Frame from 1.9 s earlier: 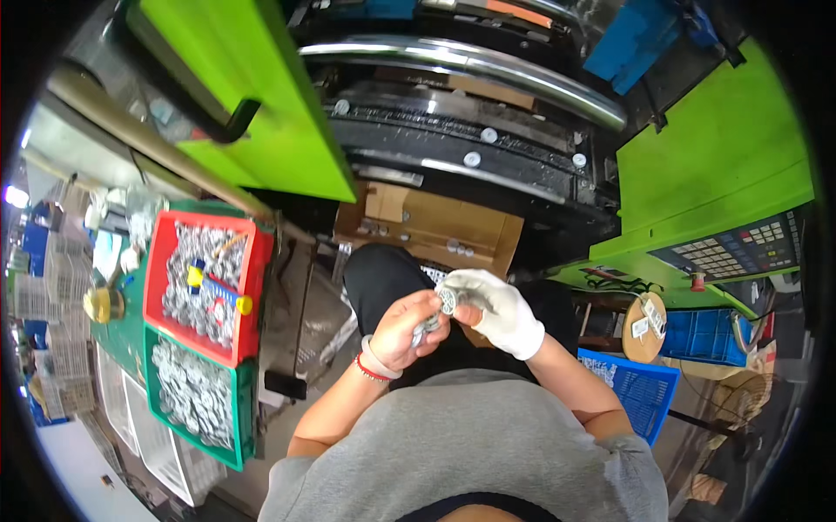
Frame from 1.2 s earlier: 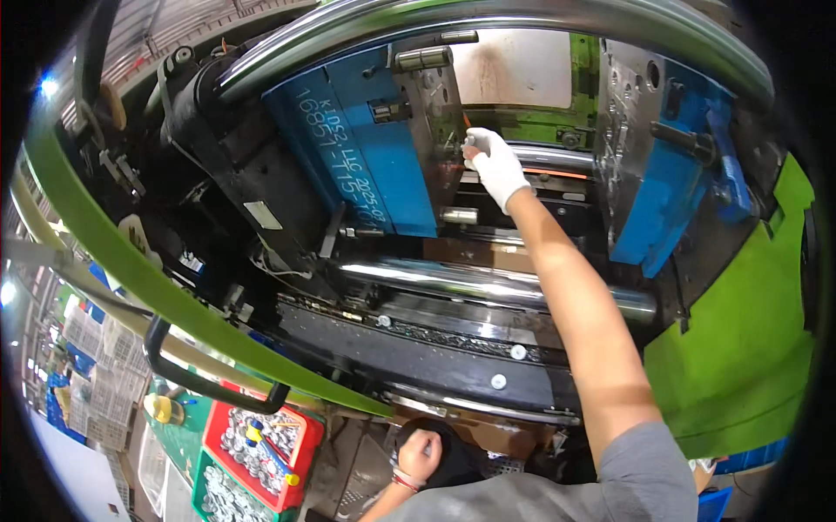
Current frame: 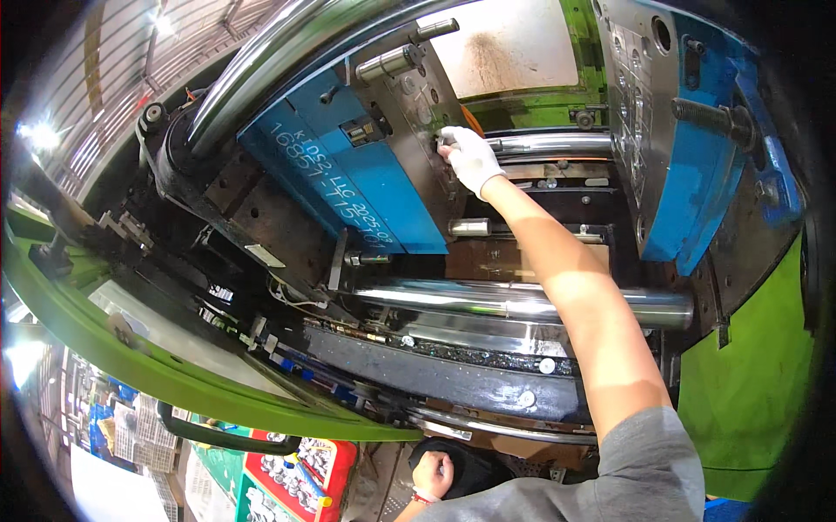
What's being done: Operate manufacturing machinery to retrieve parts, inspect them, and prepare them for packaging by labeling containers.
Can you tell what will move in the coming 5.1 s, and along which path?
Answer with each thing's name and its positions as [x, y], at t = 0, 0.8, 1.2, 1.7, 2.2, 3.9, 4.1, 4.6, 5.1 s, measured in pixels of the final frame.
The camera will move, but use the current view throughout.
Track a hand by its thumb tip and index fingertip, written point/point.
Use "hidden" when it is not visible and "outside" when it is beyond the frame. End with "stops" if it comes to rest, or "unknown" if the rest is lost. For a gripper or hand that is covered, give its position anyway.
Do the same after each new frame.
handful of metal discs: hidden hidden hidden [455, 475] [464, 513] [458, 493] [461, 491] hidden hidden
small metal disc: hidden hidden hidden hidden hidden [471, 489] [486, 412] [462, 128] [456, 122]
left hand: [447, 457]/[447, 458] [452, 451]/[451, 452] [451, 465]/[449, 464] [446, 459]/[460, 458] [473, 488]/[486, 504] [465, 482]/[482, 485] [458, 467]/[475, 466] [452, 461]/[448, 461] [446, 454]/[442, 455]
right hand: [441, 150]/[442, 135] [466, 155]/[448, 136] [466, 150]/[453, 134] [452, 434]/[447, 420] [477, 515]/[480, 510] [472, 497]/[468, 480] [489, 416]/[491, 387] [459, 127]/[462, 119] [452, 120]/[450, 118]

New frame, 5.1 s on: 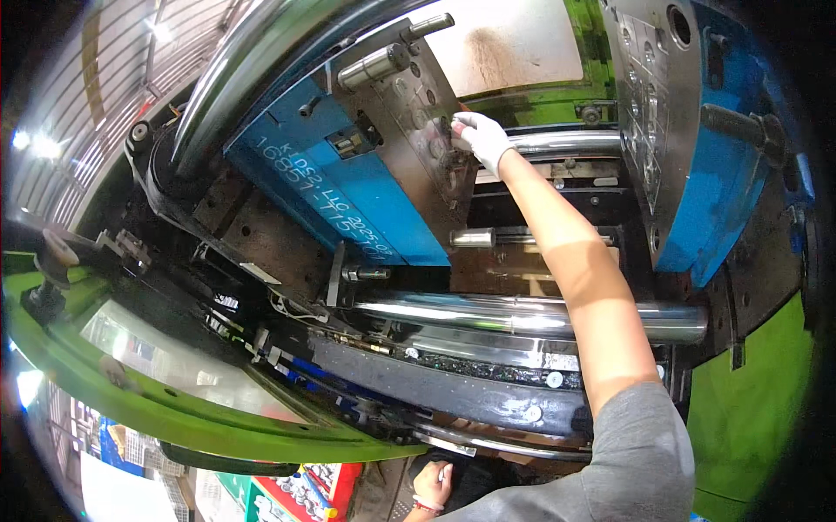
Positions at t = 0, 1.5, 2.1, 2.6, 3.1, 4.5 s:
handful of metal discs: hidden hidden hidden hidden [394, 517] [440, 502]
small metal disc: hidden hidden hidden [392, 469] [393, 481] [446, 94]
left hand: [452, 466]/[447, 466] [455, 462]/[451, 464] [468, 492]/[477, 475] [408, 495]/[406, 470] [390, 483]/[403, 488] [438, 475]/[449, 470]
right hand: [452, 122]/[449, 119] [456, 133]/[451, 120] [424, 498]/[426, 483] [394, 478]/[387, 463] [397, 493]/[381, 470] [442, 102]/[442, 88]

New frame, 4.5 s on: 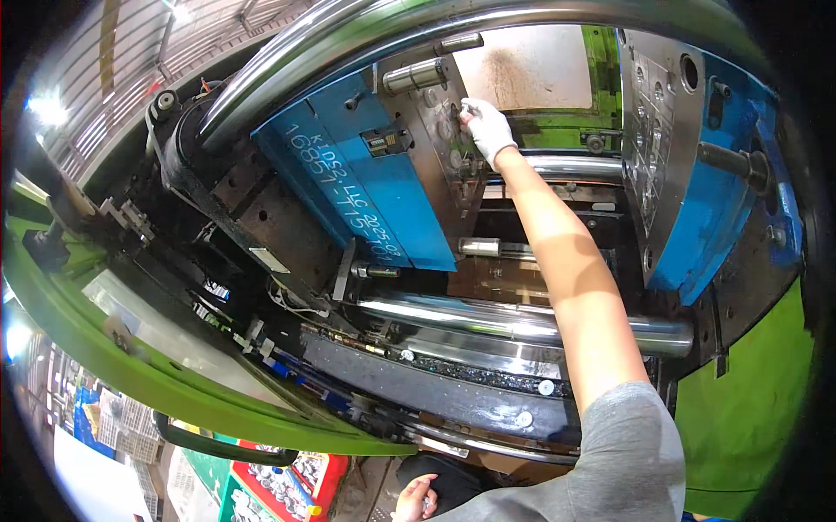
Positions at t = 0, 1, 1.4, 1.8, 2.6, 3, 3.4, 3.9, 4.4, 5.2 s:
handful of metal discs: [426, 505] [427, 504] hidden hidden [404, 516] [399, 521] hidden hidden hidden hidden
small metal disc: hidden hidden hidden hidden [385, 480] [390, 496] [477, 220] [463, 84] [459, 83] hidden
left hand: [426, 478]/[436, 473] [426, 479]/[437, 474] [429, 480]/[438, 474] [428, 481]/[438, 478] [378, 491]/[404, 488] [383, 495]/[405, 502] [414, 475]/[430, 476] stops
right hand: [460, 117]/[461, 104] [457, 120]/[458, 105] [457, 114]/[460, 102] [493, 135]/[488, 115] [387, 483]/[385, 475] [393, 509]/[378, 488] [479, 238]/[475, 208] [455, 90]/[458, 80] [451, 90]/[455, 75] [447, 85]/[449, 73]

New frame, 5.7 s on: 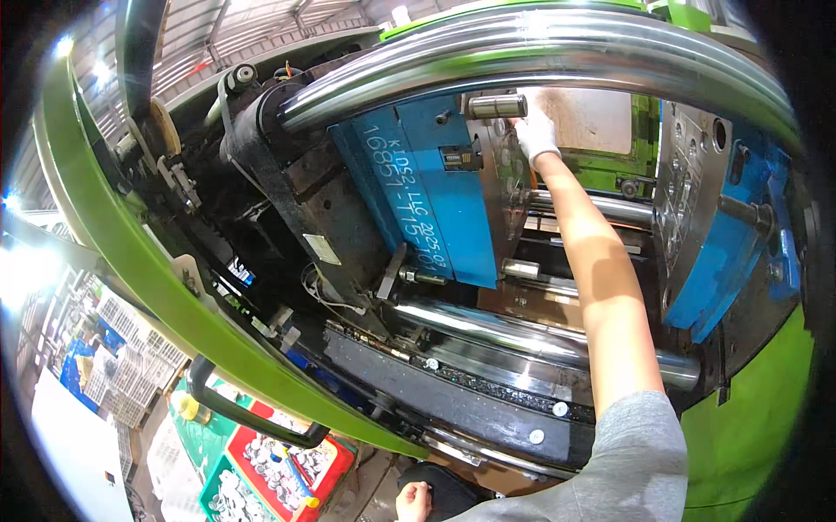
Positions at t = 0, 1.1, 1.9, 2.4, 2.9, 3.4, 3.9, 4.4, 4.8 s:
large perforated metal disc: hidden hidden hidden hidden outside [374, 507] outside [534, 271] [521, 212]
large perforated metal disc: hidden hidden hidden hidden outside outside outside [404, 488] hidden
left hand: [424, 480]/[430, 484] outside [280, 506]/[263, 498] [256, 515]/[250, 508] outside/[351, 499] [369, 520]/[386, 514] outside [415, 481]/[427, 478] [425, 481]/[428, 481]
right hand: [510, 117]/[514, 107] [560, 259]/[543, 238] [532, 367]/[513, 341] [482, 431]/[474, 414] outside [377, 506]/[377, 494] outside/[388, 510] [530, 287]/[534, 257] [517, 220]/[523, 202]

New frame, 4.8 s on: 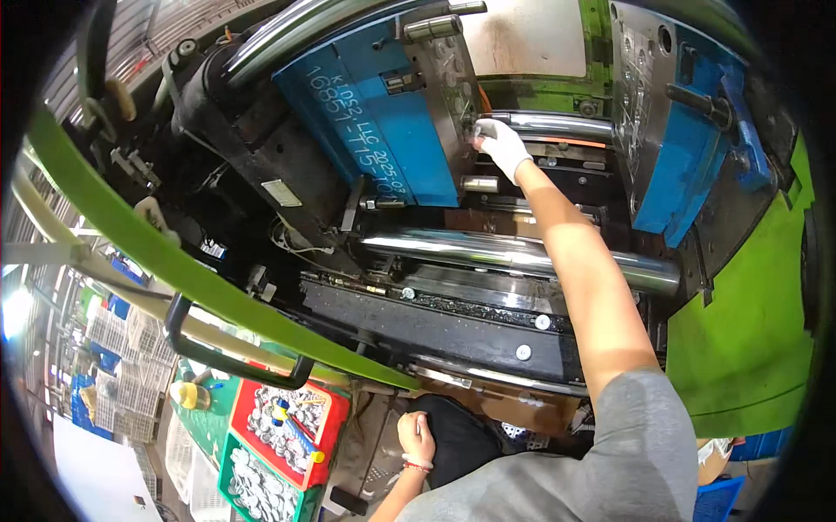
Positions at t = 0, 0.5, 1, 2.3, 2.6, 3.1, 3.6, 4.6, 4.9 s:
left hand: [423, 416]/[426, 416] [421, 416]/[424, 417] [421, 416]/[424, 417] [419, 416]/[422, 419] [419, 416]/[421, 418] [418, 417]/[421, 418] [418, 418]/[421, 419] [419, 416]/[420, 417] [417, 419]/[432, 399]
right hand: [472, 141]/[476, 124] [469, 139]/[470, 126] [471, 138]/[466, 130] [473, 139]/[467, 138] [469, 134]/[467, 132] [472, 132]/[466, 131] [468, 135]/[464, 133] [466, 140]/[465, 130] [461, 184]/[449, 171]

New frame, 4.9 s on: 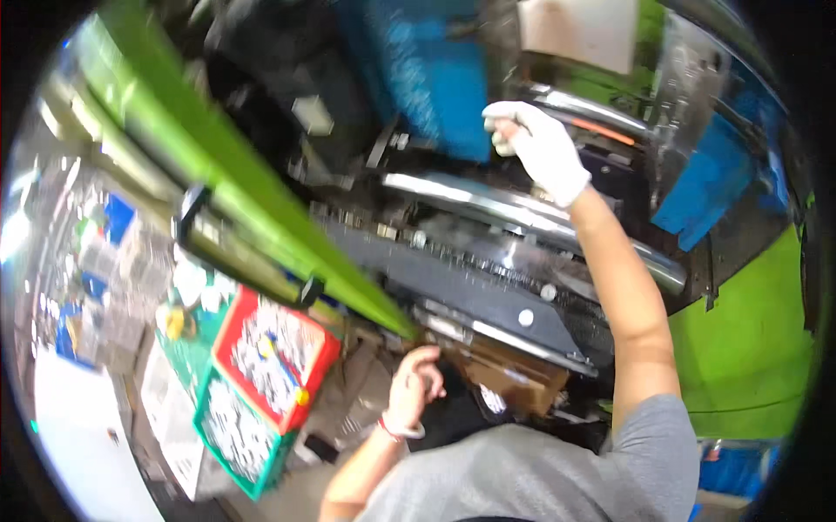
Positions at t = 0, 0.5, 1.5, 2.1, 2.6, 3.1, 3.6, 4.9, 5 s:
blue and yellow mallet: [283, 369] [283, 369] [283, 369] [283, 369] [283, 369] [283, 369] [283, 369] [280, 389] [283, 395]
large perforated metal disc: hidden [393, 342] [537, 90] [518, 83] [516, 81] hidden hidden hidden hidden
left hand: [415, 367]/[431, 349] [352, 349]/[397, 326] [226, 246]/[232, 252] [212, 264]/[214, 254] [215, 259]/[225, 259] [237, 258]/[234, 248] [326, 427]/[320, 423] [294, 401]/[300, 406] [298, 406]/[305, 409]
right hand: [503, 137]/[492, 123] [405, 353]/[406, 340] [531, 94]/[537, 83] [516, 91]/[520, 76] [517, 86]/[515, 79] [524, 98]/[522, 87] [575, 155]/[567, 136] [649, 463]/[657, 441] [661, 478]/[671, 455]

